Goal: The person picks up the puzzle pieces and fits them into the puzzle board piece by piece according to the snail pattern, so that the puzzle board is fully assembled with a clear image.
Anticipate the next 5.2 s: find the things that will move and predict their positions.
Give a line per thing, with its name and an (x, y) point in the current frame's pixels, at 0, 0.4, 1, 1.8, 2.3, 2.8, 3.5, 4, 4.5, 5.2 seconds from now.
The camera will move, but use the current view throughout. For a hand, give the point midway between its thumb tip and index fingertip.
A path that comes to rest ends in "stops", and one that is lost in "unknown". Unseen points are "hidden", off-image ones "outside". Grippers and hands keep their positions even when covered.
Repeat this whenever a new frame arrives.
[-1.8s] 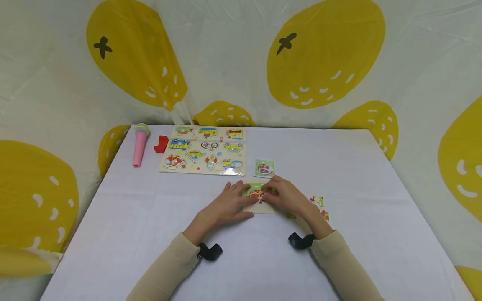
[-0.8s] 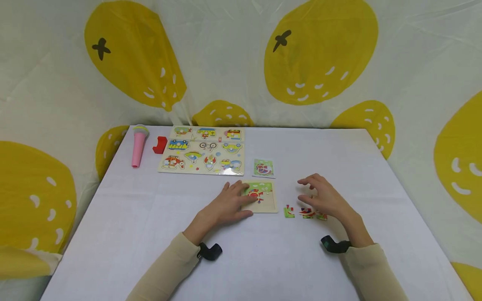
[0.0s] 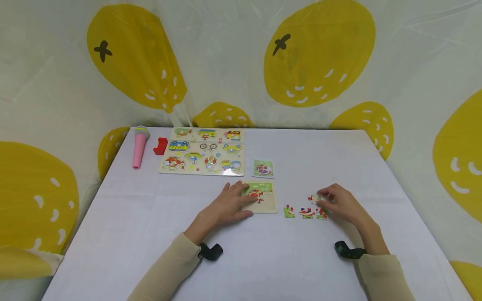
green and white jigsaw edge piece with red tab: (315, 199) (315, 199) (306, 190) (273, 193) (268, 195) stops
right hand: (324, 200) (325, 200) (316, 190) (282, 191) (275, 194) (271, 196) (270, 197) (270, 197) (278, 199) (291, 211)

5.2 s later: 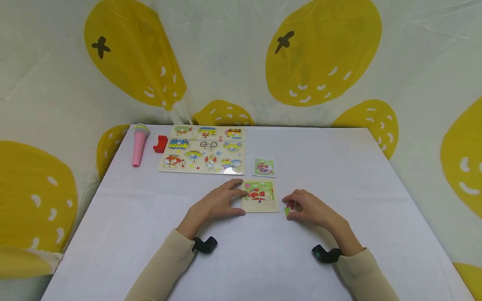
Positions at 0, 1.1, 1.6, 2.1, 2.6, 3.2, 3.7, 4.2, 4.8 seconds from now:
mostly green jigsaw corner piece: (289, 211) (289, 205) (274, 200) (260, 200) (251, 203) stops
right hand: (291, 212) (293, 207) (279, 199) (265, 199) (258, 202) stops

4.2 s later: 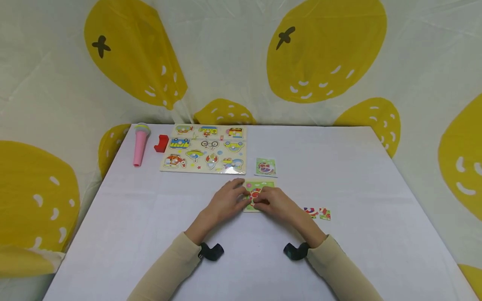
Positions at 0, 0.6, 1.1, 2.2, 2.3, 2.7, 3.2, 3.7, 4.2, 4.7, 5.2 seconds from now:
jigsaw edge piece with purple and red curves: (310, 212) (310, 212) hidden (310, 212) (310, 211) (310, 211) (310, 211) (305, 209) (289, 200) (270, 202) (260, 202)
right hand: (258, 206) (260, 205) (276, 198) (311, 211) (314, 212) (316, 214) (316, 215) (315, 209) (298, 202) (279, 201) (270, 203)

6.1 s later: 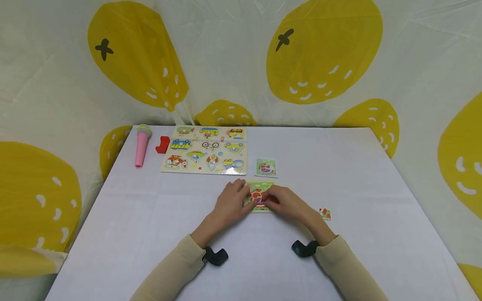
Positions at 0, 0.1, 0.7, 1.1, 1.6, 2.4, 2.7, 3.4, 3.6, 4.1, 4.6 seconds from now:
green jigsaw corner piece with red spots: (325, 214) (325, 214) (325, 214) hidden hidden (326, 214) (326, 212) (323, 211) (317, 205) (295, 200) (277, 202)
right hand: (268, 204) (268, 203) (272, 202) (287, 200) (311, 200) (329, 216) (329, 213) (328, 209) (324, 204) (301, 197) (283, 199)

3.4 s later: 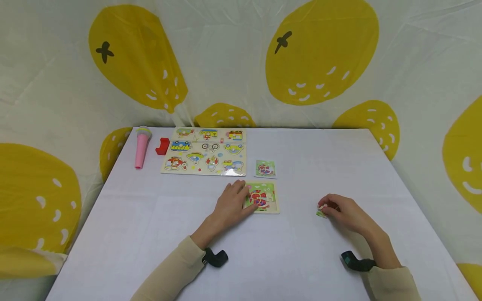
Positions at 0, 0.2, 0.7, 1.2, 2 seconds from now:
green jigsaw corner piece with red spots: (322, 212) (316, 206) (294, 200) (276, 203) (270, 205)
right hand: (327, 210) (323, 205) (301, 198) (282, 200) (275, 204)

